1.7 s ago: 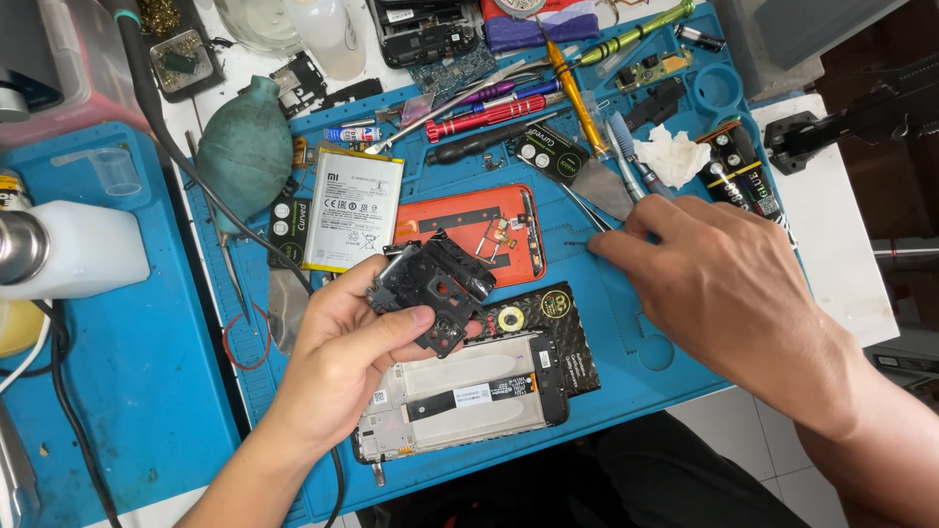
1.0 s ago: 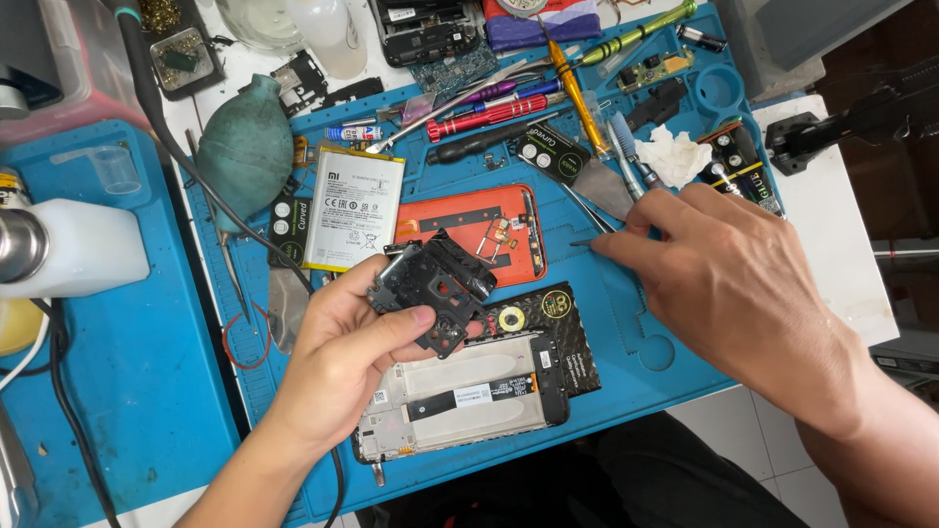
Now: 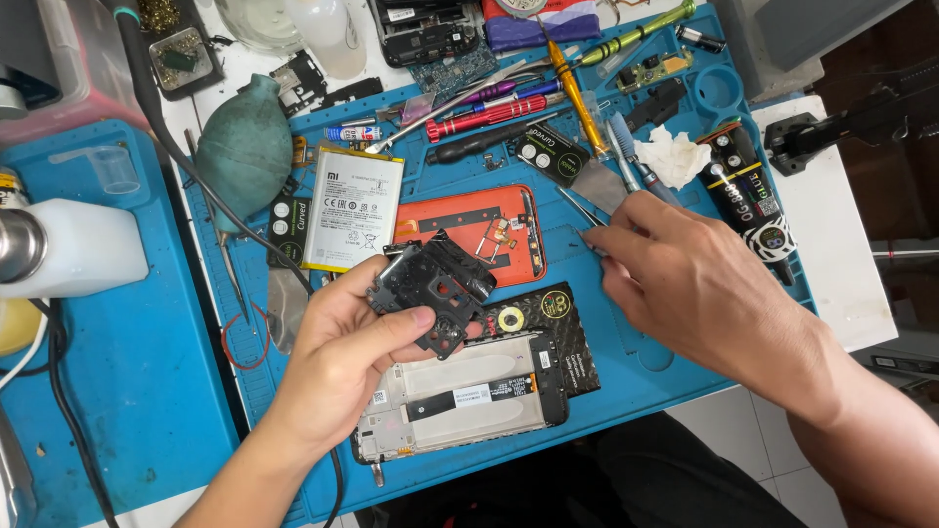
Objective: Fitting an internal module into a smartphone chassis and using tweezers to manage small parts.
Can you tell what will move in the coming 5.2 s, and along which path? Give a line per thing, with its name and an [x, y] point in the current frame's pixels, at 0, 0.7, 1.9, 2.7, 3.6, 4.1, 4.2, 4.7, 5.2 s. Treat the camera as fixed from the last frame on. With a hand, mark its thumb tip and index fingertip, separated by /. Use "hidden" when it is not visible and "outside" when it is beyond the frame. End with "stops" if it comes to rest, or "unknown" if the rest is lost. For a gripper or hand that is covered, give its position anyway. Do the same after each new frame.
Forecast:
metal tweezers: [585, 210] [582, 209] [627, 172] [615, 177] [663, 222] [648, 222] stops
right hand: [613, 255]/[590, 232] [609, 251]/[588, 229] [653, 204]/[653, 143] [619, 247]/[632, 226] [617, 256]/[629, 222] [608, 254]/[614, 223] stops

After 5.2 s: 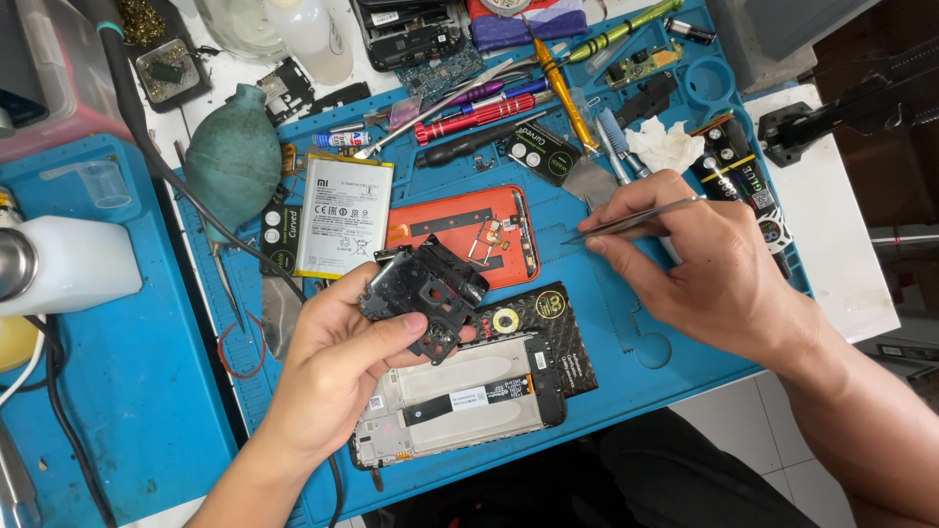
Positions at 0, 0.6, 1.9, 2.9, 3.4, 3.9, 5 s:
metal tweezers: [634, 219] [627, 226] [601, 144] [629, 197] [649, 201] [637, 196] [639, 184]
right hand: [600, 249]/[602, 221] [590, 256]/[594, 221] [558, 178]/[565, 155] [597, 231]/[599, 201] [609, 236]/[612, 205] [602, 229]/[614, 198] [594, 212]/[616, 177]

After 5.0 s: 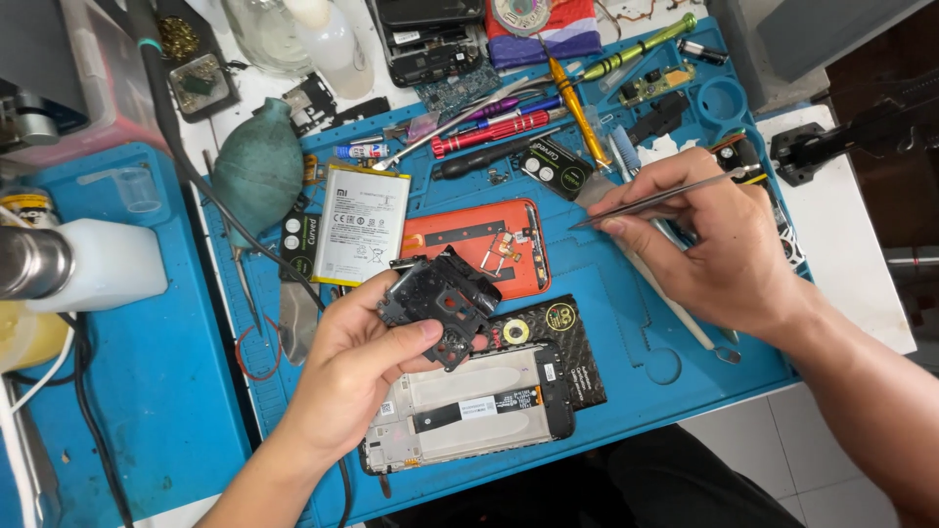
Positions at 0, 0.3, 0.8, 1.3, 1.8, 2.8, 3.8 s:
metal tweezers: [651, 201] [606, 168] [584, 153] [593, 155] [624, 165] [635, 198] [635, 201]
right hand: [606, 227]/[628, 194] [566, 192]/[567, 169] [551, 180]/[552, 154] [564, 183]/[567, 171] [579, 206]/[568, 193] [596, 227]/[587, 217] [602, 236]/[595, 232]

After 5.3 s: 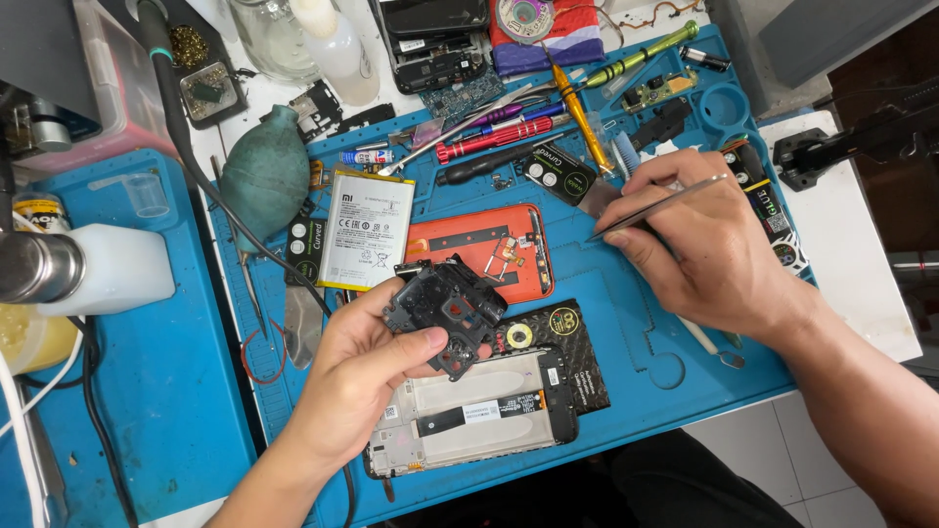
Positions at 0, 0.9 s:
metal tweezers: [657, 207] [758, 170]
right hand: [614, 233]/[605, 229] [688, 197]/[682, 193]

